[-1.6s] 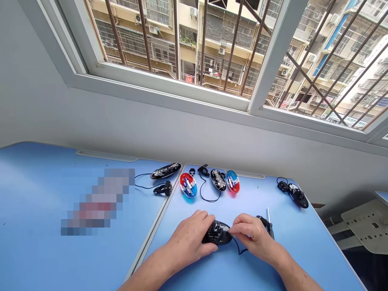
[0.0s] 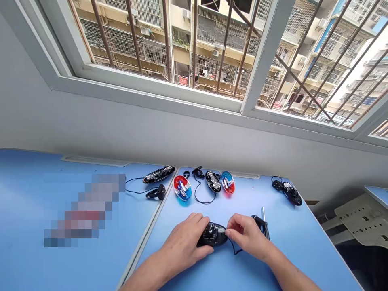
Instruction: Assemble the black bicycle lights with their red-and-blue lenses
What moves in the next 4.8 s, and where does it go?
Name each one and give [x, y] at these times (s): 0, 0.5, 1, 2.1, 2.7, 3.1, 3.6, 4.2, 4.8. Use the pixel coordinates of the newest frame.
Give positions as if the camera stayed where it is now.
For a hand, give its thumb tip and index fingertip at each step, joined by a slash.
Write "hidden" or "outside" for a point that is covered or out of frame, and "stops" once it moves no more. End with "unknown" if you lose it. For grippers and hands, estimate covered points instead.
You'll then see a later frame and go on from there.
black-handled screwdriver: [266, 226] [266, 226] [267, 231] [279, 210] [244, 220] [243, 223] [240, 223] [240, 224] [235, 222]
left hand: [206, 247]/[208, 236] [204, 251]/[216, 229] [206, 249]/[215, 232] [206, 249]/[215, 233] [204, 243]/[212, 228] stops
right hand: [227, 232]/[229, 235] [225, 234]/[228, 236] [269, 236]/[273, 237] [289, 213]/[286, 206] [255, 217]/[249, 208] [252, 223]/[246, 212] [247, 226]/[241, 215] [247, 227]/[241, 217] [238, 226]/[232, 212]

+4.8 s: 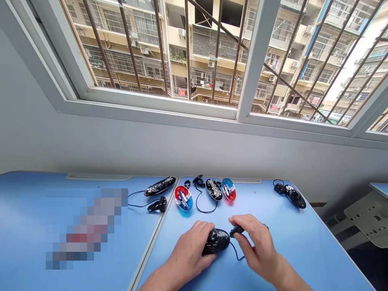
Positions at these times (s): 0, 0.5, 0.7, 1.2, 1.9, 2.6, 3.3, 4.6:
right hand: [240, 235]/[232, 221] [240, 229]/[230, 218] [245, 225]/[237, 215] [243, 228]/[235, 218] [236, 225]/[234, 215] [242, 231]/[239, 222] [243, 233]/[242, 224] [239, 228]/[233, 215]

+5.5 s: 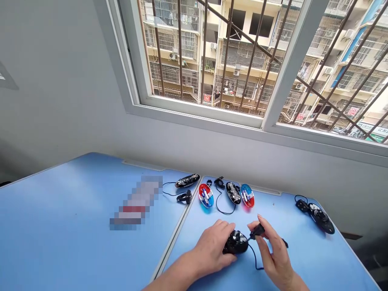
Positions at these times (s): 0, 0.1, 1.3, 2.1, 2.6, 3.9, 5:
black-handled screwdriver: [256, 232] [256, 232] [259, 233] [258, 233] [258, 234] [257, 235] [265, 231]
left hand: [232, 261]/[236, 238] [233, 263]/[237, 235] [227, 253]/[236, 239] [227, 253]/[236, 239] [227, 252]/[236, 239] [227, 254]/[237, 240] [228, 256]/[236, 243]
right hand: [261, 238]/[260, 220] [261, 239]/[261, 220] [262, 240]/[258, 227] [259, 238]/[256, 226] [259, 238]/[257, 227] [262, 243]/[256, 230] [274, 239]/[271, 224]

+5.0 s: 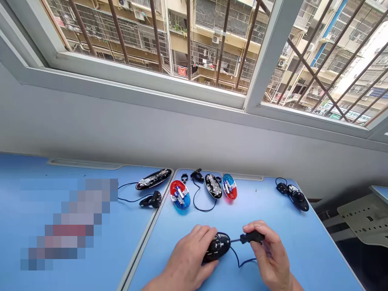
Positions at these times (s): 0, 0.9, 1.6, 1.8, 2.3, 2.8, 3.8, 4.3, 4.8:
black-handled screwdriver: [249, 238] [245, 248] [239, 249] [234, 242] [237, 234] [235, 243] [236, 248] [237, 247] [237, 245]
right hand: [258, 244]/[255, 230] [252, 252]/[248, 243] [241, 252]/[237, 245] [235, 242]/[229, 229] [239, 234]/[230, 224] [232, 246]/[231, 235] [238, 253]/[233, 244] [239, 256]/[234, 243] [241, 252]/[236, 241]

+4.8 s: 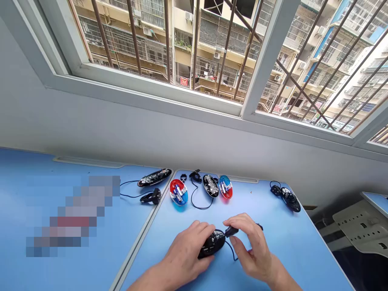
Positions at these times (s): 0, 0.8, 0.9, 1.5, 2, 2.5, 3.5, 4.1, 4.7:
black-handled screwdriver: [231, 231] [232, 232] [233, 230] [231, 232] [230, 235] [227, 239] [230, 239] [232, 229] [235, 231]
left hand: [203, 256]/[215, 241] [204, 256]/[215, 242] [203, 256]/[215, 241] [203, 257]/[215, 241] [204, 257]/[214, 242] [208, 264]/[215, 242] [205, 256]/[214, 241] stops
right hand: [235, 239]/[229, 226] [234, 234]/[231, 226] [237, 234]/[233, 223] [238, 237]/[232, 227] [238, 239]/[229, 231] [235, 245]/[226, 235] [233, 243]/[228, 231] [233, 237]/[231, 221] [236, 234]/[236, 226]

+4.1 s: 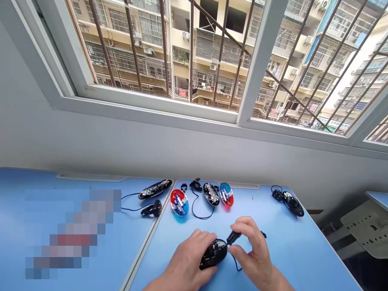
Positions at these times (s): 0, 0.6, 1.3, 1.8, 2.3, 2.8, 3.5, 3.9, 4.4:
black-handled screwdriver: [233, 237] [236, 239] [234, 241] [234, 249] [235, 246] [234, 242] [235, 243] [235, 244] [232, 241]
right hand: [235, 245]/[232, 229] [238, 242]/[237, 233] [242, 245]/[232, 235] [237, 256]/[231, 249] [243, 254]/[229, 232] [242, 250]/[231, 231] [238, 249]/[232, 238] [238, 248]/[232, 240] [238, 246]/[227, 233]

